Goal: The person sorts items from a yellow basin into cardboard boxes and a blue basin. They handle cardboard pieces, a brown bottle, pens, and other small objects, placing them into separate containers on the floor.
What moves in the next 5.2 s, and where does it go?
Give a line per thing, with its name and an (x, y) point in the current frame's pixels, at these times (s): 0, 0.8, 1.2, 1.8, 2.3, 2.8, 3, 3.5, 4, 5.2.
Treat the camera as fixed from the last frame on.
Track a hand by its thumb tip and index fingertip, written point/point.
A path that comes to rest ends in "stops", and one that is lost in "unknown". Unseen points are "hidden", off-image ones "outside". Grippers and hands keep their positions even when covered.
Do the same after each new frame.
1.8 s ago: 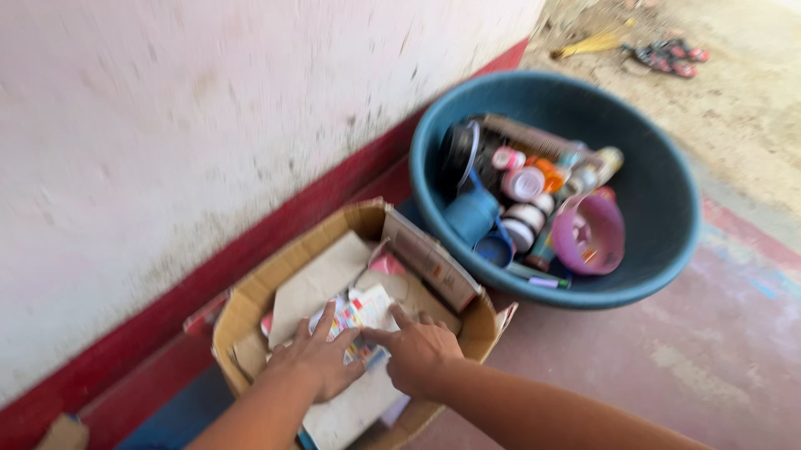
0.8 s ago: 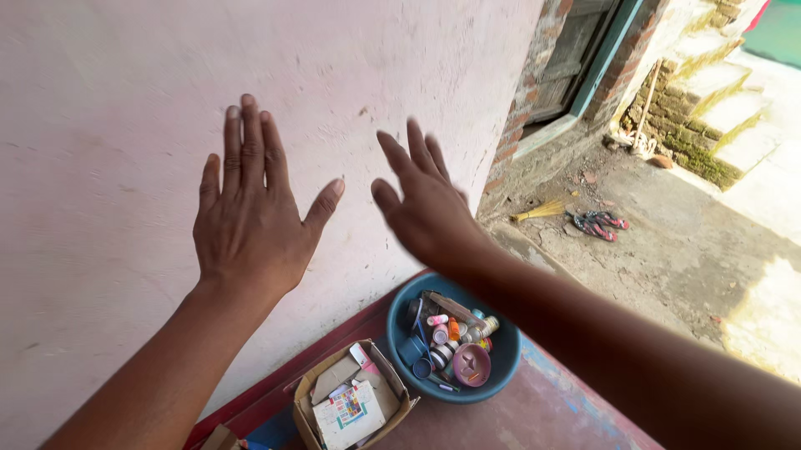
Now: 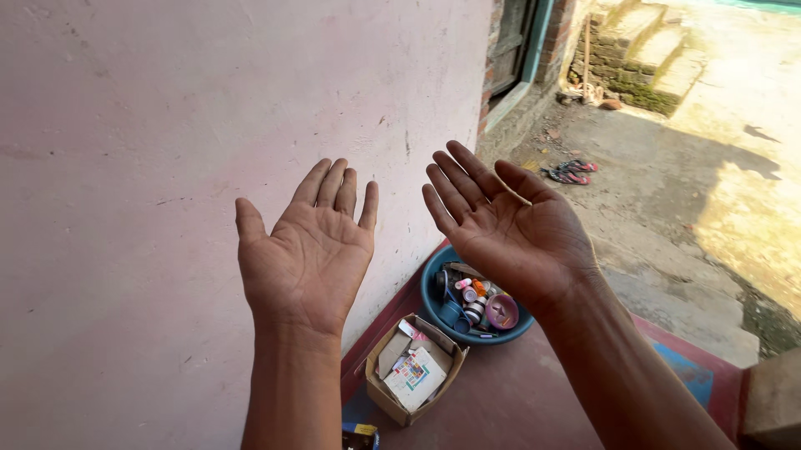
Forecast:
left hand: (235, 201)/(329, 160) (344, 339)/(477, 267) (411, 439)/(578, 372) outside unknown
right hand: (500, 163)/(449, 145) (785, 384)/(693, 298) outside unknown

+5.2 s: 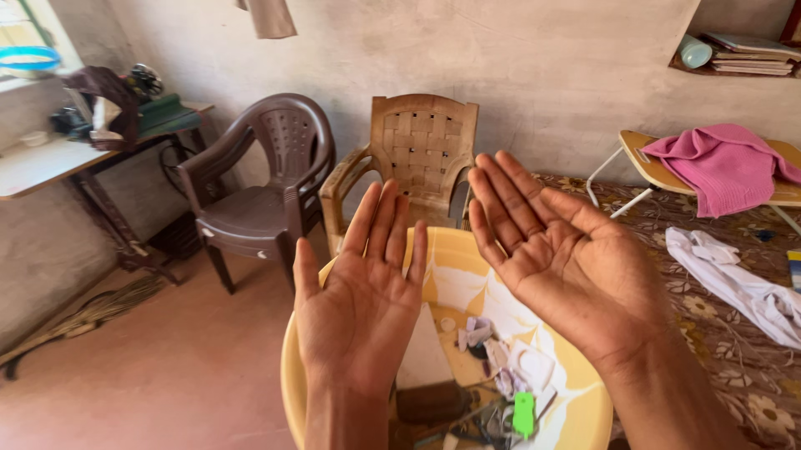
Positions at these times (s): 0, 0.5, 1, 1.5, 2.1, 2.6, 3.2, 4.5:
folded white paper: (422, 352) (422, 352) (422, 352) (416, 343) (446, 281) (434, 302) (439, 303) (411, 293)
flattened cardboard carton: hidden hidden (343, 373) (343, 373) (374, 368) (375, 371) (374, 318) (364, 341)
left hand: (297, 238)/(378, 186) (360, 216)/(416, 191) (398, 304)/(416, 305) (385, 335)/(382, 339) (380, 323)/(361, 313) (396, 337)/(370, 328) (372, 289)/(382, 292) (377, 310)/(379, 329)
right hand: (550, 192)/(498, 160) (500, 171)/(467, 158) (446, 296)/(432, 297) (424, 342)/(426, 342) (454, 287)/(448, 282) (444, 305)/(439, 299) (449, 307)/(443, 301) (414, 295)/(399, 291)

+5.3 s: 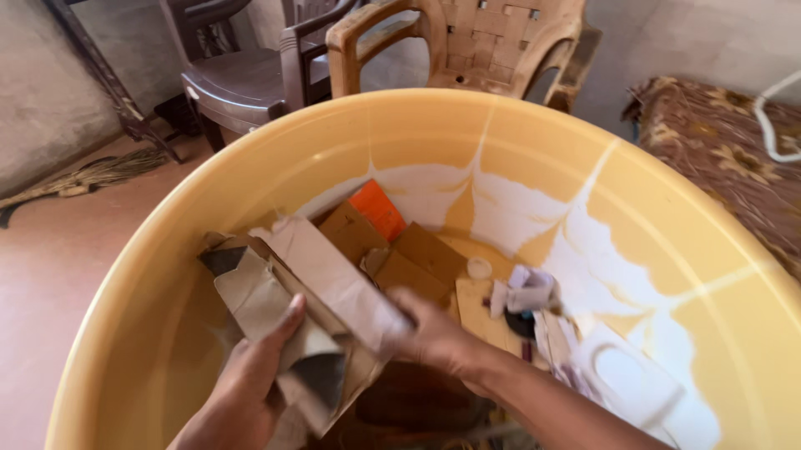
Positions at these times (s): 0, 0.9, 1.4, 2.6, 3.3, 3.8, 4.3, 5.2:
folded white paper: (335, 281) (16, 198) hidden hidden hidden hidden hidden hidden
flattened cardboard carton: (285, 328) outside hidden hidden hidden hidden hidden hidden
large brown glass bottle: (413, 402) (425, 255) (343, 165) outside outside outside outside outside
left hand: (294, 299)/(299, 317) outside unknown
right hand: (373, 339)/(375, 302) (419, 242)/(406, 278) unknown

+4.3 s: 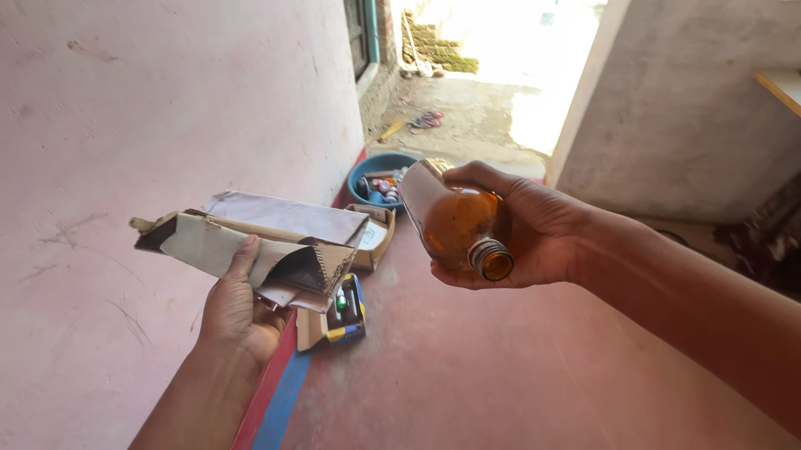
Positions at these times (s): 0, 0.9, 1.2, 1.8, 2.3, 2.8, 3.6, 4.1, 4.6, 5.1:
folded white paper: (288, 219) (259, 145) (261, 195) (292, 284) (305, 292) (303, 296) (290, 299) (314, 262) (326, 211) (333, 202)
flattened cardboard carton: (247, 256) (251, 146) (260, 195) (290, 284) (306, 293) (304, 296) (292, 301) (309, 266) (323, 212) (328, 212)
large brown glass bottle: (457, 220) (327, 133) (315, 186) (333, 280) (334, 291) (335, 292) (325, 298) hidden hidden hidden
left hand: (250, 239)/(260, 244) (241, 175)/(243, 191) (258, 221)/(258, 235) (291, 302)/(292, 312) (305, 310)/(307, 320) (304, 310)/(301, 323) (290, 316)/(291, 327) (305, 281)/(306, 294) (317, 233)/(314, 240) (310, 236)/(306, 245)
right hand: (445, 173)/(433, 210) (311, 111)/(315, 140) (304, 172)/(314, 192) (323, 277)/(332, 283) (324, 297)/(342, 285) (326, 300)/(344, 280) (331, 298)/(337, 293) (321, 257)/(322, 268) (334, 222)/(324, 219) (344, 213)/(329, 208)

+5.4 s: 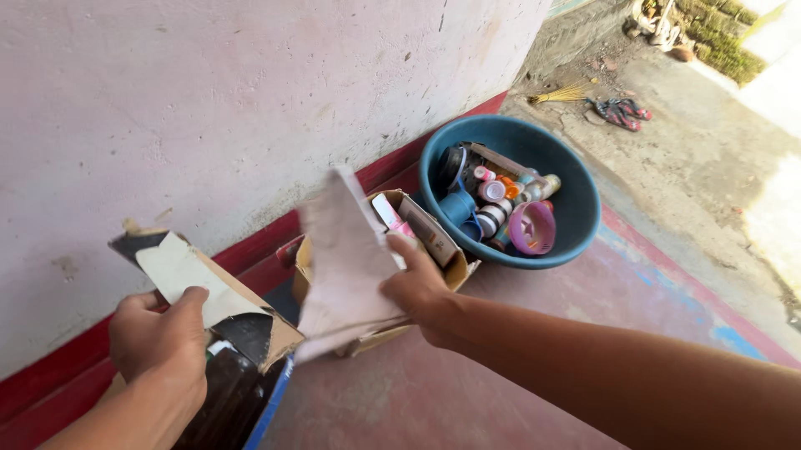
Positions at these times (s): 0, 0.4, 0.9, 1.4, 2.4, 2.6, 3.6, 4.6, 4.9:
folded white paper: (344, 265) (402, 252) (397, 264) (405, 245) (342, 272) stops
flattened cardboard carton: (210, 294) (290, 288) (360, 281) (368, 265) (395, 265) (360, 260) stops
left hand: (208, 288)/(192, 294) (259, 284)/(241, 281) (322, 279)/(323, 271) (337, 256)/(330, 249) (385, 313)/(372, 250) (354, 311)/(361, 240) (387, 292)/(366, 228) (293, 301)/(258, 274) (257, 417)/(201, 341)
right hand: (387, 286)/(387, 236) (424, 271)/(430, 235) (401, 285)/(416, 269) (393, 280)/(420, 257) (383, 262)/(393, 225) (384, 285)/(400, 241) (374, 251)/(371, 225) (284, 300)/(251, 268) (278, 390)/(221, 334)

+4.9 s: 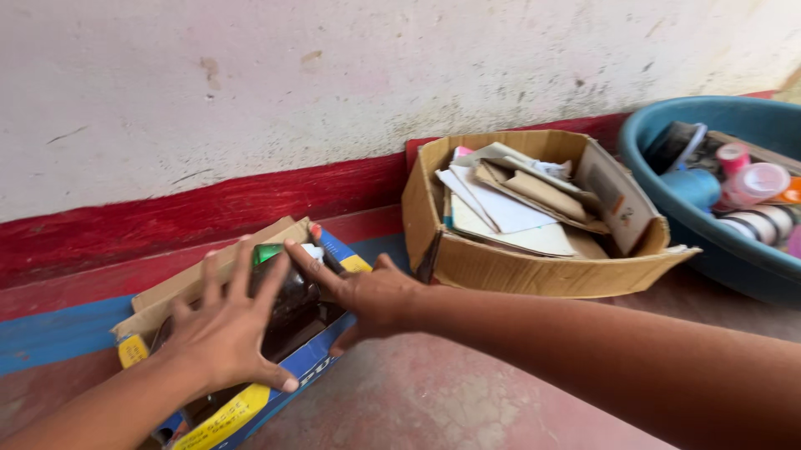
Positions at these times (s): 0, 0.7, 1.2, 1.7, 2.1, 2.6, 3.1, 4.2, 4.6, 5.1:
large brown glass bottle: (278, 304) (298, 292) (225, 189) (236, 242) (250, 244) (264, 249) (290, 245) (310, 252) stops
small green bottle with white cap: (275, 254) (275, 254) (358, 243) (346, 231) (360, 223) hidden hidden hidden hidden hidden
blue and yellow shoebox: (250, 344) (250, 344) (250, 344) (250, 344) (250, 344) (250, 344) (250, 344) (250, 344) (290, 276) (295, 272)
left hand: (293, 391)/(271, 249) (289, 345)/(311, 232) (265, 175)/(237, 177) (271, 226)/(254, 226) (287, 231)/(266, 231) (300, 243)/(273, 231) (329, 247)/(294, 208) (314, 312)/(312, 231) (272, 354)/(322, 254) (331, 279)/(332, 200)
right hand: (336, 363)/(297, 245) (338, 363)/(384, 332) (387, 241)/(378, 237) (342, 246)/(362, 216) (368, 251)/(354, 223) (362, 267)/(348, 251) (362, 272)/(347, 269) (377, 271)/(358, 208) (363, 316)/(312, 240) (329, 257)/(330, 195)

